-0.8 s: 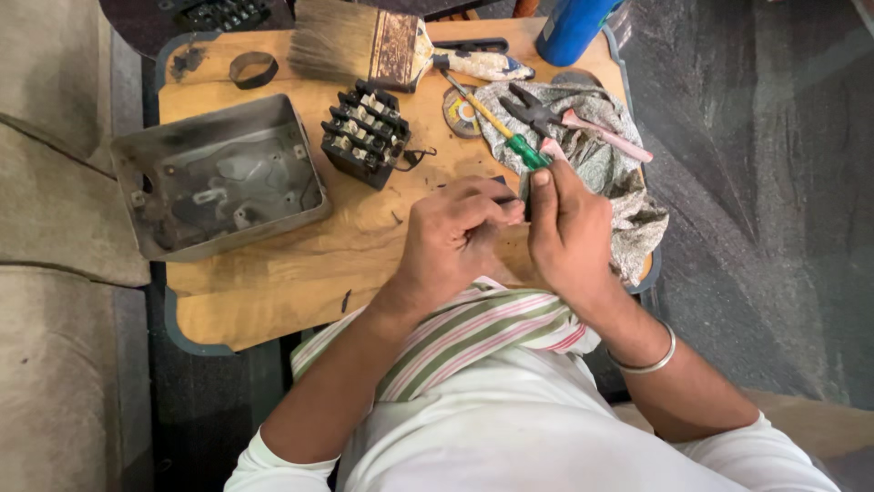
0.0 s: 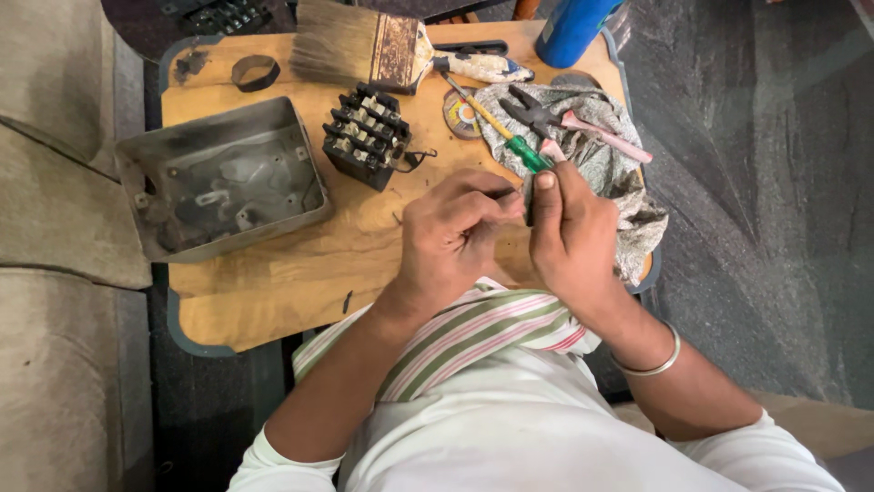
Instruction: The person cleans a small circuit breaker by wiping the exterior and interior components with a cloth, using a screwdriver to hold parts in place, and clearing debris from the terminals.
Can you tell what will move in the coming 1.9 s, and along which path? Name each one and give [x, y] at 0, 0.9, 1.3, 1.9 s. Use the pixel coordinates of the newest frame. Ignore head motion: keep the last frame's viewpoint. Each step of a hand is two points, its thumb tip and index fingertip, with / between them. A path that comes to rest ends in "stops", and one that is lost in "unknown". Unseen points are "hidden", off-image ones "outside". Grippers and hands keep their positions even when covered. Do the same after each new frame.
small metal contact piece: [511, 200] [514, 184] [505, 169] [498, 171]
dark folded sandpaper strip: [530, 198] [535, 165] [516, 186] [510, 185]
left hand: [510, 207]/[510, 203] [511, 189]/[512, 193] [499, 186]/[509, 175] [493, 186]/[481, 141]
right hand: [549, 181]/[539, 172] [560, 140]/[555, 168] [534, 158]/[529, 171] [527, 159]/[533, 188]

